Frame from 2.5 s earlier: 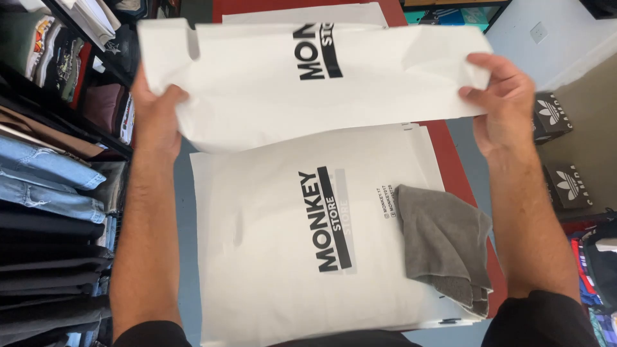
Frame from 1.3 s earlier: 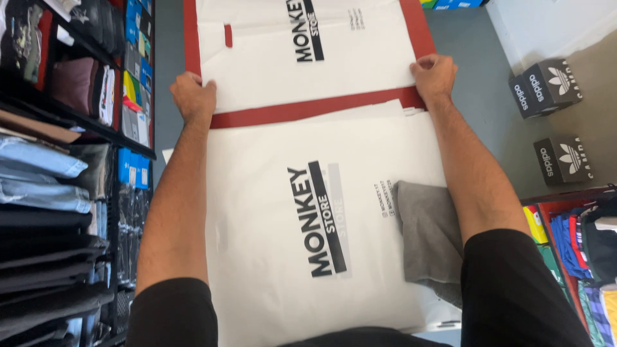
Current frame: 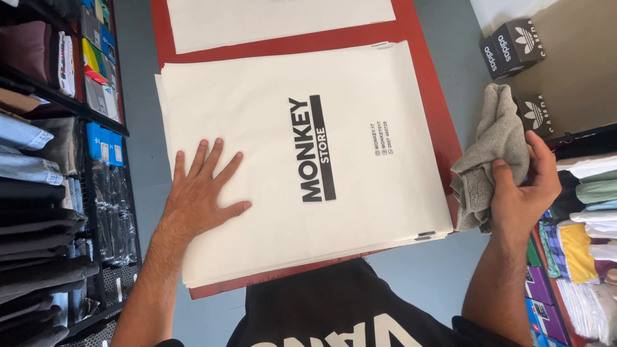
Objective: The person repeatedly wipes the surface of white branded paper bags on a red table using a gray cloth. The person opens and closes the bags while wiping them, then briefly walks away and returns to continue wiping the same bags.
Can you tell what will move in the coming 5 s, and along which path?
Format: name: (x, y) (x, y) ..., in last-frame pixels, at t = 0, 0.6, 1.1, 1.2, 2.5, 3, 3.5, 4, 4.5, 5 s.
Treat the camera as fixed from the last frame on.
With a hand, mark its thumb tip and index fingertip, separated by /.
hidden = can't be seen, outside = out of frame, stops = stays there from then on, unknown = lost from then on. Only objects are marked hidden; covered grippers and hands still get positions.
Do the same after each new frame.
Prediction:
gray cloth: (490, 154) (207, 88) (457, 61) (402, 66) (311, 235) (292, 216) (306, 196) stops
white Monkey Store bag: (304, 156) (304, 156) (304, 156) (304, 156) (296, 152) (290, 146) (294, 146) (295, 118) (299, 125) (300, 84)
left hand: (248, 204)/(240, 153) (228, 167)/(205, 132) (225, 168)/(197, 128) (225, 169)/(197, 129) (200, 179)/(170, 169) (186, 176)/(163, 170) (185, 178)/(176, 174) (166, 169)/(166, 160) (172, 127)/(169, 121) (161, 69)/(160, 64)
right hand: (503, 162)/(528, 133) (183, 120)/(162, 85) (477, 50)/(482, 25) (393, 91)/(396, 47) (336, 274)/(334, 273) (326, 277)/(312, 259) (399, 173)/(430, 157) (422, 149)/(425, 155) (421, 121)/(419, 124) (441, 57)/(435, 65)

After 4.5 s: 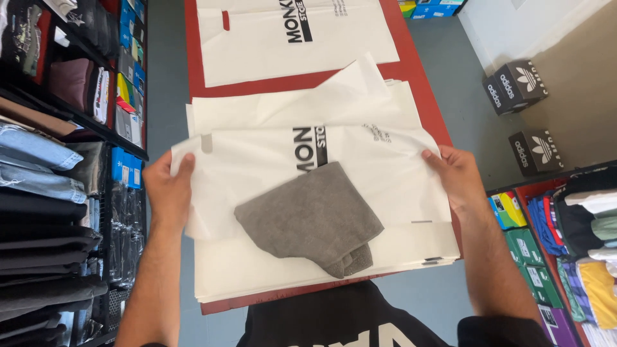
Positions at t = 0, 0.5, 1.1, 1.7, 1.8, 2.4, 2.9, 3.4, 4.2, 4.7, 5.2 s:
gray cloth: (310, 220) (310, 220) (310, 220) (310, 220) (310, 220) (310, 220) (310, 220) (251, 155) (483, 103) (390, 191) (521, 194)
white Monkey Store bag: (308, 154) (309, 115) outside (294, 7) (295, 6) (295, 8) (285, 43) stops
left hand: (196, 154)/(194, 148) (191, 105)/(190, 101) outside (206, 67)/(196, 60) (208, 71)/(197, 64) (209, 74)/(197, 70) (186, 140)/(181, 122) (235, 190)/(219, 161) (237, 191)/(216, 157) (241, 195)/(223, 158) (218, 198)/(195, 177)
right hand: (420, 153)/(419, 156) (438, 97)/(433, 103) outside (390, 50)/(392, 54) (391, 51)/(395, 55) (394, 51)/(399, 57) (319, 192)/(315, 139) (261, 161)/(234, 128) (484, 109)/(489, 87) (399, 220)/(383, 197) (529, 209)/(556, 178)

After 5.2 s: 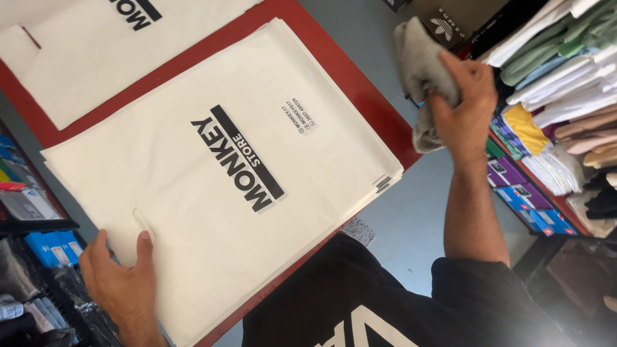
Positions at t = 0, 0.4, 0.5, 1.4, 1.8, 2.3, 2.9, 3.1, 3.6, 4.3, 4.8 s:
gray cloth: (426, 82) (377, 106) (378, 105) (333, 118) (338, 125) stops
white Monkey Store bag: (224, 173) (228, 170) (226, 169) (152, 242) (160, 253) (154, 246) outside (129, 3) outside outside (123, 15)
left hand: (144, 238)/(102, 231) (132, 250)/(121, 263) (127, 255)/(123, 266) outside outside outside/(13, 343) outside outside (48, 96)/(15, 90) (41, 84)/(21, 84) (6, 98)/outside
right hand: (437, 93)/(445, 53) (379, 120)/(380, 99) (383, 119)/(385, 93) (333, 146)/(329, 123) (299, 201)/(318, 200) (293, 170)/(302, 175) outside outside outside outside outside

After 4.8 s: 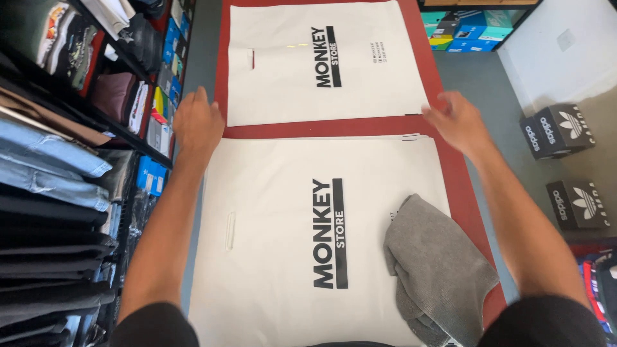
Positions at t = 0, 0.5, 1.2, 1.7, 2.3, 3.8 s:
gray cloth: (439, 270) (425, 251) (340, 150) (249, 290) (508, 324) (402, 336)
white Monkey Store bag: (325, 233) (325, 233) (325, 233) (325, 233) (325, 233) (292, 254)
left hand: (215, 105)/(202, 93) (233, 268)/(215, 226) (246, 252)/(227, 207) (240, 243)/(231, 207) (233, 247)/(213, 210) (176, 214)/(177, 226)
right hand: (425, 110)/(443, 101) (441, 287)/(419, 251) (338, 165)/(328, 151) (241, 322)/(219, 306) outside/(541, 329) outside/(427, 336)

